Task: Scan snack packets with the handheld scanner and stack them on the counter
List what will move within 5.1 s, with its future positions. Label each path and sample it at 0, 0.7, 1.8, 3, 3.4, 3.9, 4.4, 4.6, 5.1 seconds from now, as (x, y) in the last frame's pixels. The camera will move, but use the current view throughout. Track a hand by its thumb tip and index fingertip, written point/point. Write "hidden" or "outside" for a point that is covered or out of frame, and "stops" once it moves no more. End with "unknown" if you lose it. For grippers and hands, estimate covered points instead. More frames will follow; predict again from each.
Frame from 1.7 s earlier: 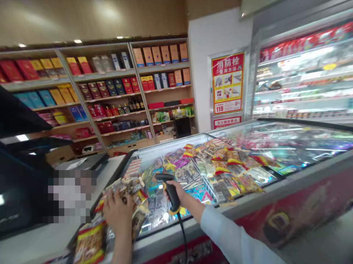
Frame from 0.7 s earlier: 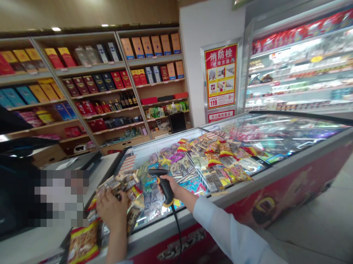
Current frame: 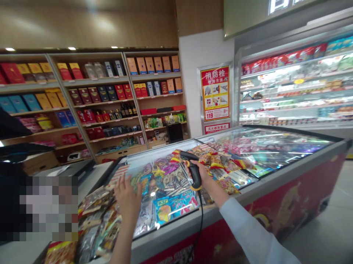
black and yellow barcode scanner: (194, 170) hidden (222, 165) (221, 168) (221, 168) (218, 163) (215, 163) stops
small clear and tan snack packet: hidden (186, 158) (183, 162) (179, 148) stops
left hand: (138, 182)/(132, 173) (187, 163)/(183, 156) (184, 163)/(184, 162) (179, 156)/(175, 151) (180, 155)/(178, 150) stops

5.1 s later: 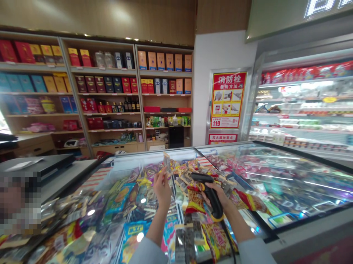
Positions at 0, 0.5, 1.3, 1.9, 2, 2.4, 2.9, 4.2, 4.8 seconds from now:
black and yellow barcode scanner: (212, 197) (182, 199) (123, 204) (109, 222) (110, 221) (111, 221) (110, 220) (205, 188) (227, 201)
small clear and tan snack packet: (167, 163) (164, 162) (31, 208) (40, 208) (40, 210) (46, 212) (53, 210) hidden hidden
left hand: (166, 174)/(166, 168) (163, 174)/(164, 165) (23, 218)/(23, 206) (37, 221)/(40, 209) (39, 221)/(38, 208) (49, 220)/(47, 207) (55, 219)/(53, 209) (147, 190)/(147, 179) (191, 199)/(189, 186)

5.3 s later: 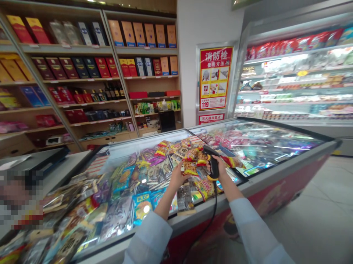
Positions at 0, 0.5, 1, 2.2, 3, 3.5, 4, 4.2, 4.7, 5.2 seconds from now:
black and yellow barcode scanner: (213, 164) (214, 164) (214, 162) (178, 176) (127, 186) (109, 196) (114, 195) (114, 195) (111, 193) (155, 169)
red and yellow snack packet: (190, 169) (190, 168) (183, 164) (138, 159) (66, 186) (51, 198) (56, 194) stops
left hand: (191, 175)/(185, 160) (190, 177)/(188, 162) (183, 171)/(180, 157) (138, 169)/(134, 154) (63, 195)/(54, 182) (41, 205)/(37, 198) (47, 205)/(35, 197) (41, 207)/(34, 199) (32, 204)/(32, 197) (87, 176)/(89, 168)
right hand: (212, 156)/(208, 157) (212, 156)/(209, 158) (212, 155)/(208, 157) (172, 165)/(172, 172) (122, 175)/(120, 183) (106, 185)/(102, 192) (112, 183)/(108, 191) (113, 183)/(108, 190) (110, 180)/(105, 188) (153, 157)/(149, 163)

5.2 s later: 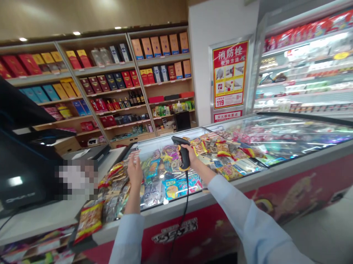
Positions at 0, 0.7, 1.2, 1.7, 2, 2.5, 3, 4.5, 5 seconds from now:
black and yellow barcode scanner: (184, 153) (226, 151) (229, 155) (229, 157) (223, 156) (222, 156) (223, 156) (228, 151) (194, 155)
red and yellow snack packet: hidden (200, 145) (200, 147) (198, 149) (197, 146) (203, 149) (199, 144) (182, 135) (131, 158)
left hand: (137, 157)/(136, 153) (188, 144)/(186, 141) (198, 151)/(192, 143) (201, 152)/(198, 148) (198, 150)/(196, 146) (207, 157)/(200, 144) (199, 149)/(198, 140) (186, 140)/(177, 134) (137, 160)/(125, 156)
right hand: (182, 145)/(179, 149) (224, 144)/(222, 147) (227, 148)/(225, 152) (226, 148)/(223, 152) (220, 148)/(216, 150) (220, 148)/(217, 150) (221, 148)/(217, 151) (226, 143)/(224, 146) (192, 147)/(190, 150)

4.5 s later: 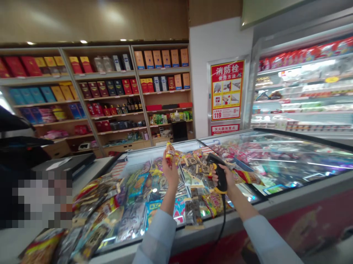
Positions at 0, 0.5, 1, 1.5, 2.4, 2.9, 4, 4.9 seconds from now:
black and yellow barcode scanner: (220, 175) (180, 177) (135, 196) (130, 205) (131, 205) (137, 202) (218, 172) (218, 176)
red and yellow snack packet: (169, 153) (107, 177) (58, 217) (80, 205) (69, 212) (67, 213) stops
left hand: (173, 158)/(164, 151) (110, 181)/(98, 175) (56, 219)/(42, 220) (82, 210)/(74, 202) (67, 218)/(57, 211) (71, 213)/(53, 206) (183, 166)/(180, 158) unknown
right hand: (217, 165)/(215, 168) (179, 168)/(176, 171) (133, 186)/(131, 191) (128, 195)/(125, 200) (131, 194)/(126, 201) (137, 188)/(132, 195) (216, 164)/(214, 167) (216, 167)/(213, 169)

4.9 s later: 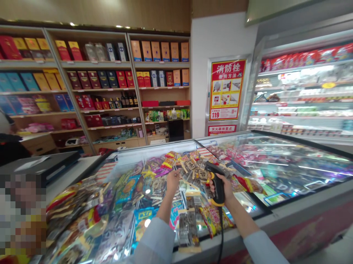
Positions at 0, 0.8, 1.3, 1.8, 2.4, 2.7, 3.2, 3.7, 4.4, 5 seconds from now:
black and yellow barcode scanner: (218, 185) (217, 191) (217, 190) (217, 189) (218, 189) (229, 185) (167, 191) (124, 204) (120, 212) (125, 207)
small clear and tan snack packet: hidden (169, 154) (170, 154) (169, 154) (169, 154) (168, 154) (92, 182) (25, 219) (26, 222) (30, 219)
right hand: (215, 174)/(212, 176) (215, 178)/(209, 181) (215, 178)/(208, 180) (214, 177)/(208, 182) (216, 177)/(209, 179) (226, 172)/(220, 174) (167, 180)/(162, 184) (124, 192)/(119, 199) (121, 198)/(115, 208) (126, 193)/(119, 202)

